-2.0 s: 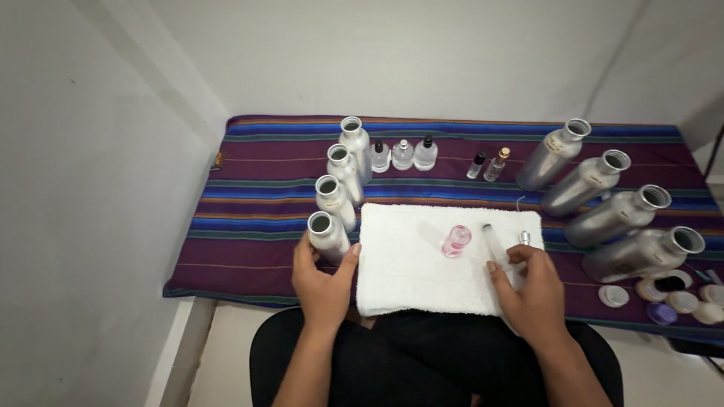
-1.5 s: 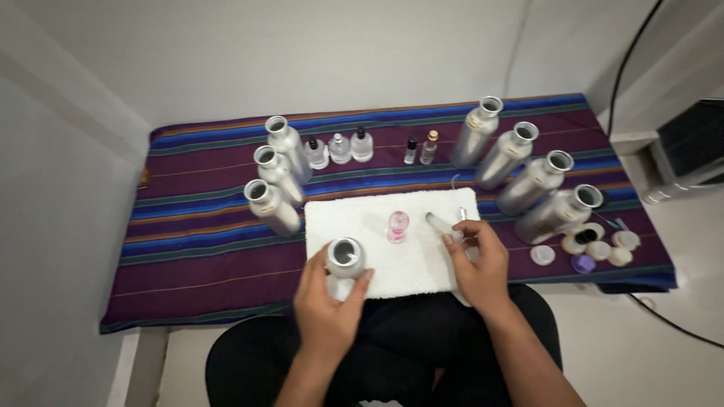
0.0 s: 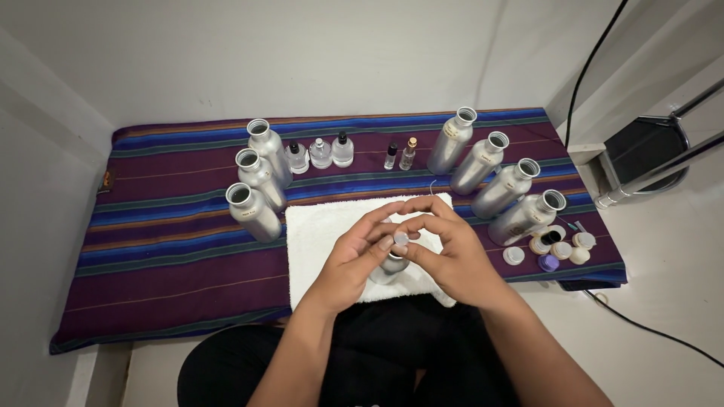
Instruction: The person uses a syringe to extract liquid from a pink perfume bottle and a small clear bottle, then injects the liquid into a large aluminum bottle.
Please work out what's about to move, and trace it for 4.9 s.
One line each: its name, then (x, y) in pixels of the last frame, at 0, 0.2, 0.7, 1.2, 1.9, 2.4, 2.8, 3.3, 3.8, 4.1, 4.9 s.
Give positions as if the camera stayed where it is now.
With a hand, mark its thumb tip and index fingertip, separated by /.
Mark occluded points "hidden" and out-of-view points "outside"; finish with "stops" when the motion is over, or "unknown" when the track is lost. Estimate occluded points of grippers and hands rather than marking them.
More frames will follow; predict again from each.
aluminum bottle: (391, 265) (391, 265) (391, 265) (391, 265) (397, 259) (400, 266) (389, 269) (285, 249) (264, 249) stops
clear plastic syringe: (399, 243) (401, 243) (406, 238) (411, 233) (419, 232) (441, 251) (437, 253) (455, 219) (450, 232) (427, 247) (442, 230)
left hand: (389, 239)/(402, 203) (391, 240)/(400, 216) (395, 238)/(375, 240) (399, 239)/(376, 241) (428, 282)/(406, 232) (423, 267)/(419, 245) (405, 268)/(398, 241) (298, 243)/(279, 221) (286, 253)/(212, 239) (402, 257)/(395, 230) (411, 235)/(414, 216)
right hand: (398, 247)/(396, 236) (397, 247)/(394, 235) (410, 241)/(407, 227) (417, 232)/(417, 215) (427, 226)/(430, 212) (485, 227)/(482, 230) (488, 239)/(485, 244) (511, 227)/(510, 224) (504, 241)/(502, 236) (481, 251)/(477, 244) (540, 231)/(435, 218)

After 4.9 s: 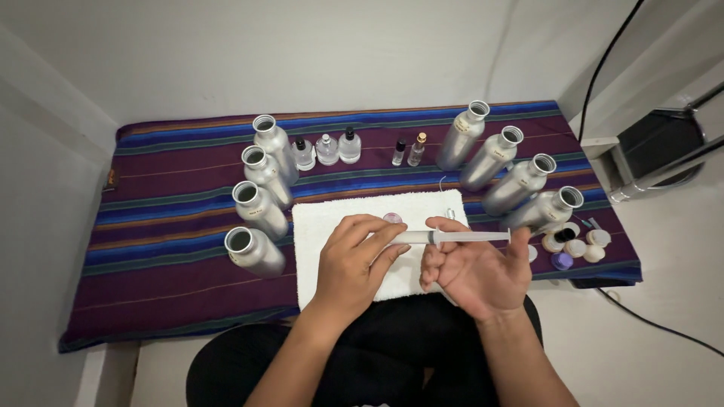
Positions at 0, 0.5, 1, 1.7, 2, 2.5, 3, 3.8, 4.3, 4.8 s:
clear plastic syringe: (436, 237) (454, 215) (449, 218) (421, 215) (420, 216) (416, 216) (412, 217) (417, 233) stops
pink perfume bottle: (391, 220) (389, 234) (394, 237) (393, 239) (393, 239) (392, 240) (391, 239) (383, 233) stops
left hand: (403, 243)/(406, 223) (399, 246)/(391, 220) (397, 250)/(395, 223) (397, 251)/(393, 227) (397, 250)/(393, 227) (397, 249)/(392, 226) (395, 249)/(392, 225) (393, 239)/(383, 218) stops
right hand: (538, 239)/(429, 224) (556, 218)/(449, 201) (551, 195)/(445, 205) (475, 180)/(421, 202) (464, 186)/(423, 202) (451, 188)/(418, 204) (445, 193)/(416, 205) (422, 271)/(418, 231) (452, 227)/(452, 214) (466, 206)/(461, 197)

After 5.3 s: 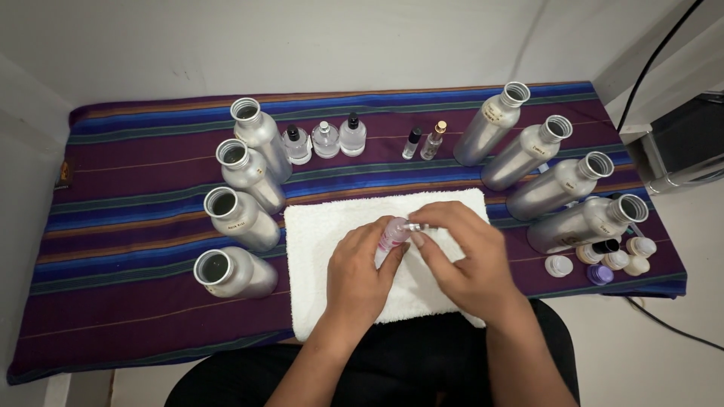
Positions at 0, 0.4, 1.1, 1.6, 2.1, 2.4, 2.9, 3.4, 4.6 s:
pink perfume bottle: (391, 234) (391, 237) (396, 236) (398, 238) (401, 239) (403, 237) (435, 222) (450, 222) (441, 217)
silver spray pump top: (413, 227) (402, 228) (406, 229) (411, 230) (416, 229) (420, 222) (450, 191) (455, 197) (446, 186)
left hand: (405, 244)/(393, 219) (404, 248)/(392, 217) (402, 252)/(395, 221) (404, 252)/(398, 221) (408, 253)/(402, 221) (409, 250)/(399, 218) (417, 254)/(358, 203) (335, 289)/(285, 198) (391, 247)/(375, 206)
right hand: (415, 233)/(409, 218) (406, 232)/(397, 218) (396, 243)/(402, 207) (403, 237)/(403, 206) (411, 243)/(413, 195) (411, 238)/(420, 210) (440, 221)/(454, 172) (452, 214)/(451, 187) (432, 214)/(446, 190)

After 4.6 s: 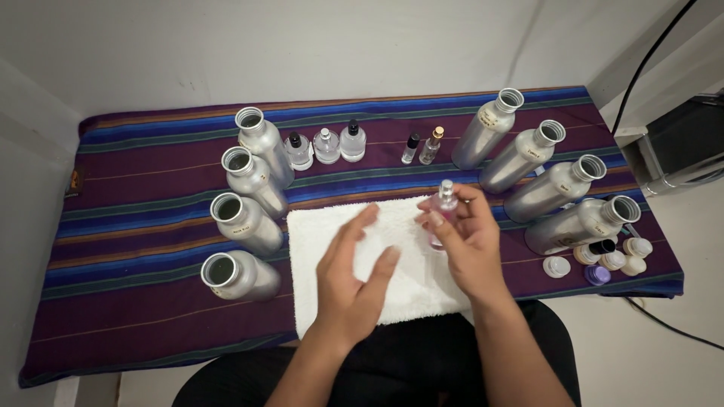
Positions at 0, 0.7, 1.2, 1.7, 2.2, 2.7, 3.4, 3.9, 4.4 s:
clear plastic syringe: hidden hidden hidden (422, 252) (422, 252) (422, 252) (422, 252) (422, 252) (428, 235)
pink perfume bottle: (441, 219) (382, 241) (397, 227) (379, 135) stops
silver spray pump top: (446, 189) (386, 226) (411, 212) (390, 115) (382, 115) stops
small clear glass vial: (408, 154) (408, 154) (408, 154) (408, 154) (408, 154) (385, 236) (386, 237) (377, 242) (364, 230)
black vial cap: (413, 141) (413, 141) (413, 141) (413, 141) (413, 141) (402, 223) (415, 222) hidden hidden
left hand: (392, 249)/(375, 209) (403, 244)/(380, 223) (399, 258)/(375, 217) (395, 257)/(374, 224) (390, 256)/(373, 225) (386, 246)/(373, 221) (385, 246)/(381, 231) (383, 246)/(378, 235) (365, 237)/(362, 222)
right hand: (432, 216)/(446, 193) (444, 210)/(447, 185) (398, 231)/(399, 205) (387, 136)/(381, 115) (412, 122)/(412, 104) (403, 221)/(397, 219) (414, 231)/(404, 216) (427, 267)/(424, 234) (442, 261)/(427, 224)

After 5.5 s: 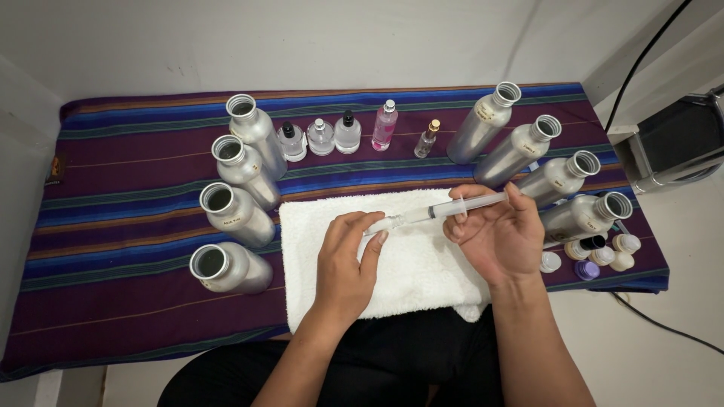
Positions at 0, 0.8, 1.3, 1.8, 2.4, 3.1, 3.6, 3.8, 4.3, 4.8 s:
clear plastic syringe: (449, 209) (447, 210) (444, 211) (444, 212) (443, 213) (441, 213) (439, 214) (438, 215) (434, 217) (433, 218)
left hand: (380, 233)/(382, 215) (382, 234)/(383, 217) (385, 234)/(386, 217) (384, 235)/(385, 218) (386, 236)/(385, 221) (386, 237)/(385, 222) (388, 238)/(385, 222) (390, 240)/(387, 224) stops
right hand: (514, 189)/(456, 191) (508, 189)/(458, 194) (501, 191)/(457, 191) (498, 192)/(459, 191) (496, 195)/(460, 192) (492, 199)/(460, 194) (490, 200)/(458, 195) (489, 200)/(458, 196) (486, 200)/(457, 197) (480, 201)/(455, 199)

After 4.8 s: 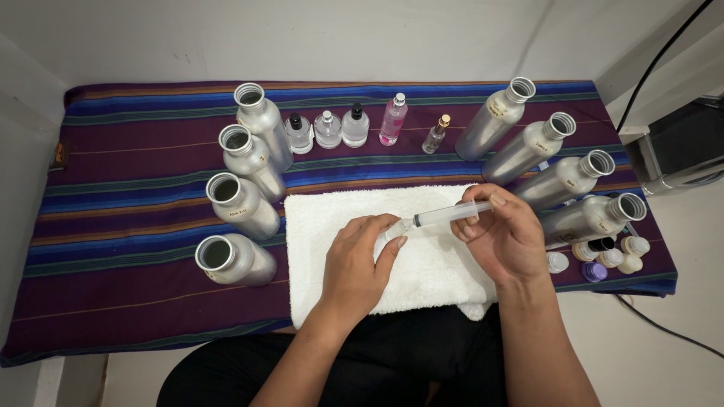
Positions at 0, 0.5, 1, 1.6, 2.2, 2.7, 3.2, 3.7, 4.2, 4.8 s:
clear plastic syringe: (445, 215) (445, 220) (447, 222) (428, 199) stops
small clear glass vial: (394, 231) (395, 231) (394, 231) (385, 234) (393, 228) (397, 231) (400, 235) (398, 232) (410, 180) (413, 142)
black vial cap: hidden hidden hidden (466, 221) (419, 223) (417, 227) (418, 233) (415, 229) (438, 175) (421, 125)
left hand: (400, 238)/(397, 222) (399, 239)/(395, 223) (397, 236)/(394, 222) (397, 238)/(390, 224) (396, 236)/(395, 218) (394, 240)/(402, 220) (398, 240)/(405, 221) (398, 240)/(402, 221) (387, 231)/(384, 205) (387, 233)/(386, 216)
right hand: (491, 199)/(464, 196) (487, 212)/(462, 206) (488, 217)/(465, 209) (460, 230)/(454, 206) (417, 231)/(414, 213) (410, 237)/(414, 209) (428, 225)/(426, 230) (422, 238)/(415, 216) (433, 187)/(432, 166) (415, 132)/(416, 106)

